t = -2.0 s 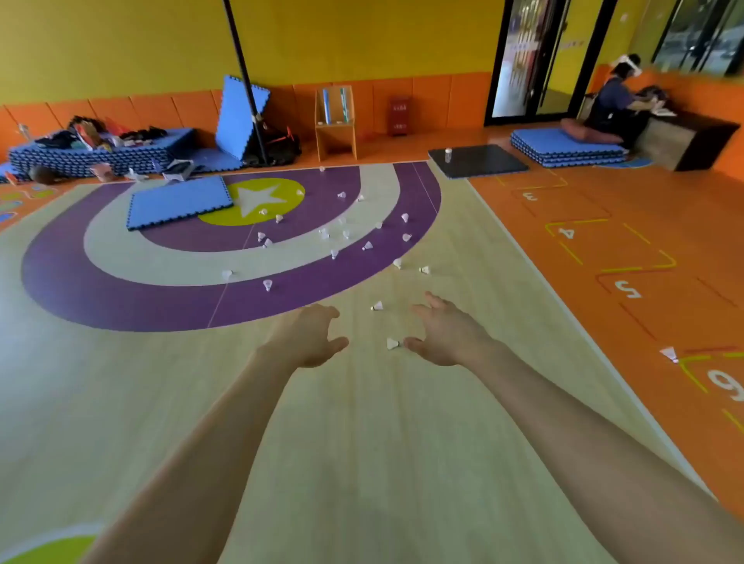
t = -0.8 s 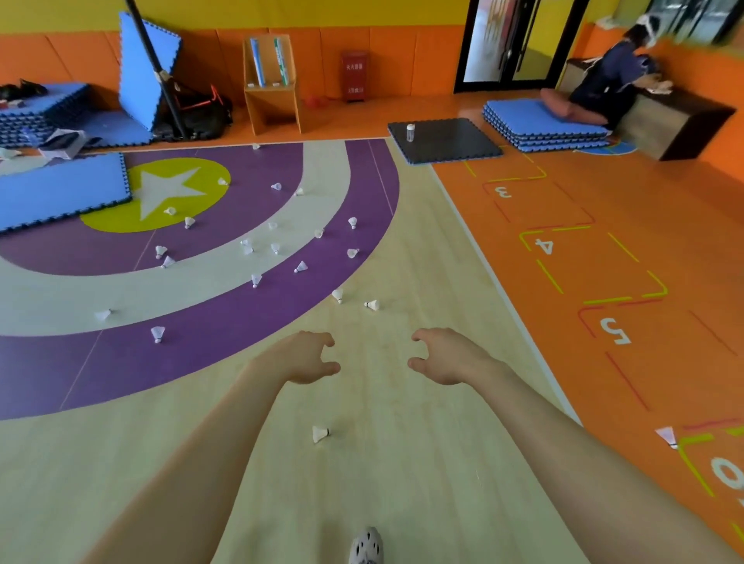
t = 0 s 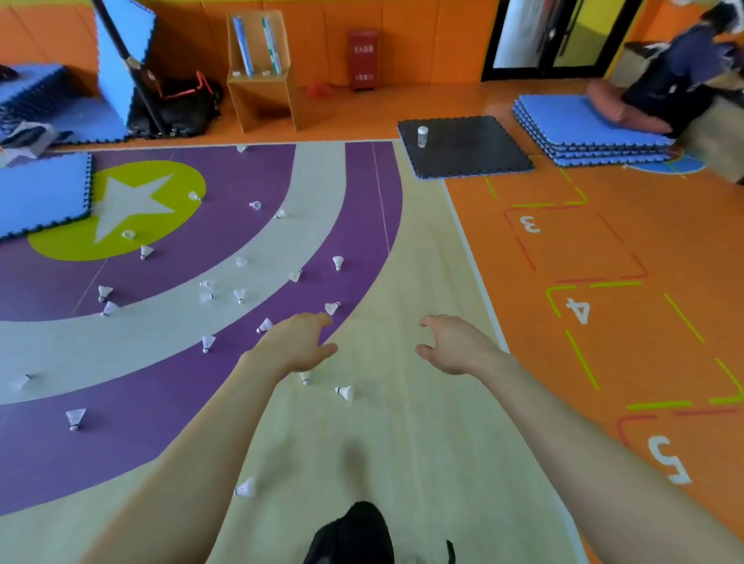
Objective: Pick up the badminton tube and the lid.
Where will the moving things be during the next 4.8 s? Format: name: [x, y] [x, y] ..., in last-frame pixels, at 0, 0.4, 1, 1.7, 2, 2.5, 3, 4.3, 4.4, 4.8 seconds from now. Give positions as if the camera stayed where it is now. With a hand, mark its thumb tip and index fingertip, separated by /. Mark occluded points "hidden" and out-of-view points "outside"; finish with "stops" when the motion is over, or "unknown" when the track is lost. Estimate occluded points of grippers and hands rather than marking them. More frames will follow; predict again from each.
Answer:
left hand: [333, 344]/[327, 320] [337, 226]/[329, 217] [344, 132]/[337, 130] [309, 72]/[304, 73] [292, 62]/[287, 63] [265, 41]/[261, 43] [254, 29]/[252, 32] [251, 34]/[249, 37] [254, 34]/[251, 38] [264, 33]/[257, 31]
right hand: [419, 345]/[425, 319] [393, 218]/[394, 206] [383, 123]/[381, 120] [340, 64]/[340, 64] [320, 55]/[319, 56] [288, 33]/[287, 34] [276, 26]/[278, 27] [273, 32]/[273, 30] [271, 30]/[272, 29] [264, 24]/[265, 23]

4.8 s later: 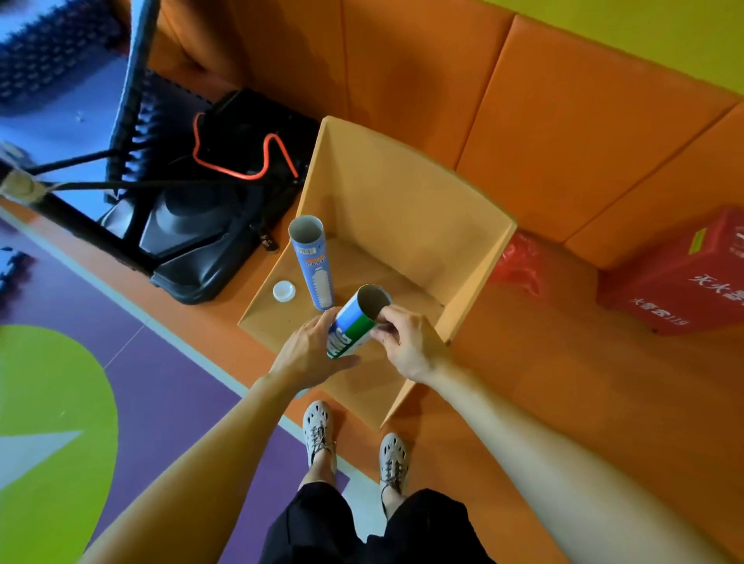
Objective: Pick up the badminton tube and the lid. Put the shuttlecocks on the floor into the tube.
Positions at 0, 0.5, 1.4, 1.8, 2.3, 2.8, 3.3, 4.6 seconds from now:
green, blue and white shuttlecock tube: [356, 321] [284, 375] [261, 372] [208, 437] outside outside outside outside
translucent round tube lid: [359, 328] [359, 328] [345, 346] [293, 370] [199, 542] hidden hidden outside
white feather shuttlecock: [233, 428] [233, 428] [233, 428] [233, 428] [233, 428] [233, 428] [233, 428] outside
left hand: [359, 361]/[346, 313] [310, 359]/[291, 340] [275, 378]/[254, 358] [232, 434]/[192, 432] outside outside outside outside
right hand: [377, 332]/[381, 332] [363, 343]/[369, 336] [334, 359]/[343, 338] [285, 389]/[284, 358] outside/[204, 556] outside [227, 477]/[229, 478] outside

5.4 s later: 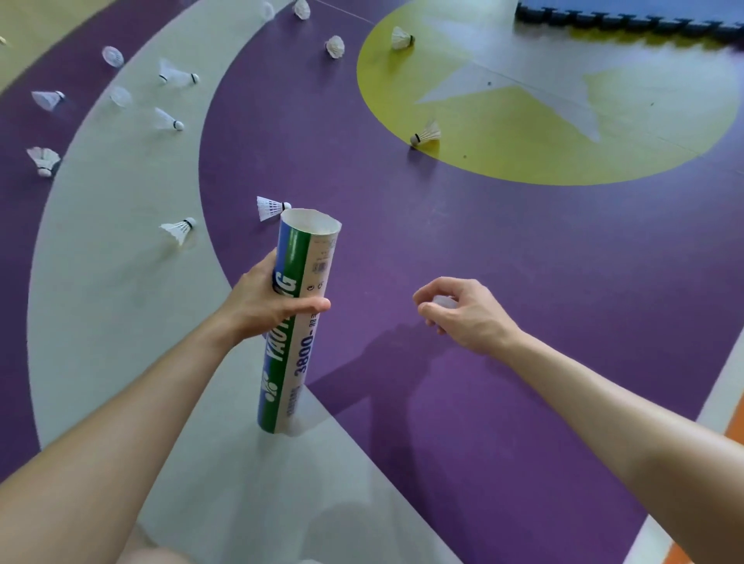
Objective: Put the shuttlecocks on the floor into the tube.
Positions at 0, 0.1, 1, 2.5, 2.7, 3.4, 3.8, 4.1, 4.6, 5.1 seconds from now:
green, blue and white shuttlecock tube: [295, 322] [290, 328] [303, 214] [264, 104] [216, 117] [199, 116] outside outside hidden hidden
translucent round tube lid: [444, 303] [432, 304] [449, 177] hidden [292, 49] [252, 67] outside hidden hidden hidden
white feather shuttlecock: [425, 135] [425, 135] [425, 135] [312, 23] [259, 36] hidden hidden hidden hidden hidden
left hand: [331, 305]/[313, 263] [331, 307]/[312, 268] [340, 213]/[313, 171] [298, 96]/[276, 80] [253, 104]/[228, 88] [230, 120]/[206, 88] outside outside unknown
right hand: [425, 307]/[415, 301] [415, 307]/[406, 303] [432, 182]/[433, 180] [327, 18]/[325, 24] [271, 38]/[271, 41] [239, 72]/[220, 69] outside outside outside outside

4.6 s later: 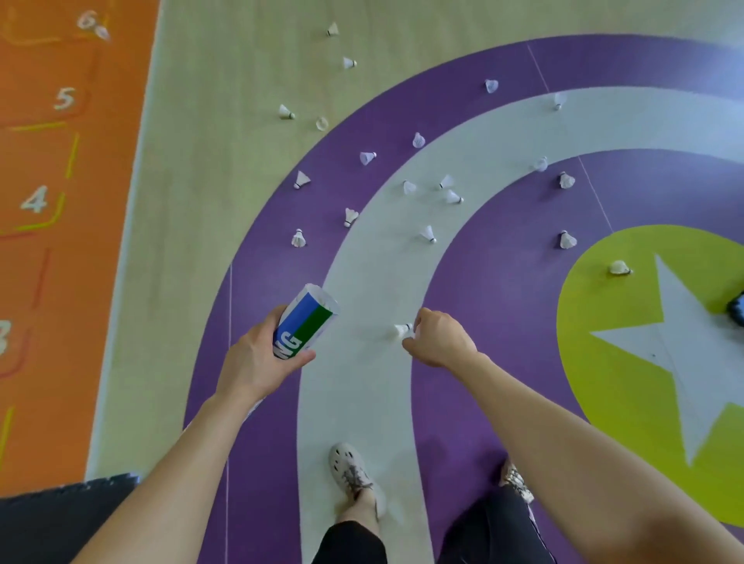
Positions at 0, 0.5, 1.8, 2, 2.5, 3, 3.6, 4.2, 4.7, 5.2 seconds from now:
green, blue and white shuttlecock tube: [291, 337] [209, 251] [331, 265] [340, 274] [341, 266] [330, 251] [276, 213] [272, 212] [284, 210] [280, 208]
white feather shuttlecock: [402, 331] [402, 331] [402, 331] [402, 331] [407, 293] hidden hidden hidden hidden hidden
white feather shuttlecock: [351, 216] [351, 216] [351, 216] [351, 216] [351, 216] [351, 216] [351, 216] [346, 227] [330, 200] hidden
left hand: [316, 351]/[290, 307] [232, 260]/[212, 223] [343, 283]/[359, 264] [352, 293]/[369, 277] [349, 281]/[366, 266] [335, 266]/[350, 250] [305, 223]/[308, 207] [304, 224]/[306, 209] [303, 221]/[305, 205] [295, 222]/[302, 205]
right hand: [413, 339]/[421, 332] [348, 274]/[349, 264] [372, 322]/[370, 323] [387, 326]/[383, 337] [404, 302]/[404, 303] [355, 263]/[351, 262] [335, 229]/[333, 227] [351, 228]/[355, 226] [337, 203]/[334, 203] [302, 220]/[296, 215]

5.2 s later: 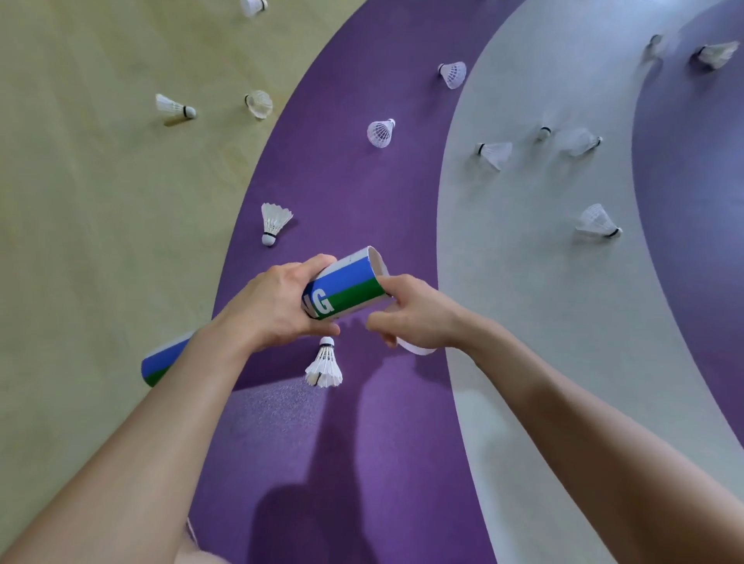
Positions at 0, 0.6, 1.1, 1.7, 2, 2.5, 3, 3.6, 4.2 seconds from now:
green, blue and white shuttlecock tube: [279, 312] [211, 342] [307, 312] [347, 302] [357, 304] [367, 307] [310, 310] [211, 338] [224, 312]
translucent round tube lid: [415, 344] hidden hidden [494, 287] [487, 324] [496, 338] [504, 350] [425, 323] [371, 216]
white feather shuttlecock: [324, 364] [330, 362] [487, 278] [445, 281] [451, 287] hidden hidden hidden hidden
left hand: [341, 332]/[339, 274] [291, 335]/[278, 284] [359, 341]/[370, 279] [388, 335]/[395, 265] [397, 340]/[407, 271] [410, 344]/[421, 273] [371, 323]/[366, 263] [291, 335]/[278, 276] [291, 283]/[266, 241]
right hand: [375, 320]/[354, 313] [344, 360]/[349, 356] [521, 271]/[529, 289] [468, 289]/[479, 281] [475, 334]/[442, 300] [467, 363]/[461, 339] [479, 325]/[472, 325] [413, 345]/[416, 311] [371, 221]/[348, 204]

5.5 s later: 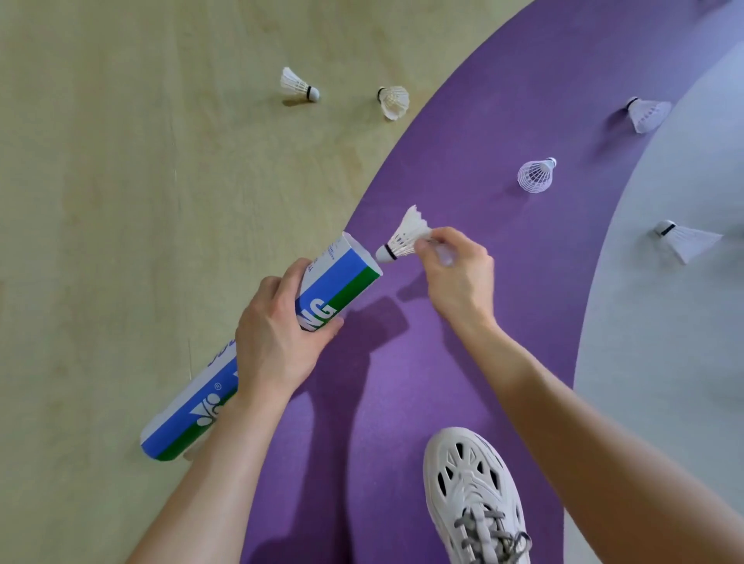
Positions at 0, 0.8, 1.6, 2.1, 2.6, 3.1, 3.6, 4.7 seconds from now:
green, blue and white shuttlecock tube: [265, 344] [378, 287] [542, 242] [597, 258] [450, 203] [221, 87] [213, 122] [208, 92]
translucent round tube lid: [444, 255] [508, 324] hidden hidden hidden hidden hidden outside
white feather shuttlecock: [393, 101] [393, 101] [393, 101] [393, 101] [393, 101] [393, 101] [393, 101] [287, 15]
left hand: [340, 316]/[303, 261] [426, 303]/[426, 242] [608, 275]/[630, 217] [673, 297]/[699, 240] [541, 213]/[539, 146] [314, 105]/[307, 52] [290, 136]/[293, 87] [239, 115]/[229, 60]
right hand: [424, 242]/[422, 245] [481, 332]/[475, 316] [691, 312]/[692, 308] [741, 360]/[742, 351] [634, 232]/[632, 216] [458, 92]/[456, 86] [378, 108]/[394, 122] outside/[310, 2]

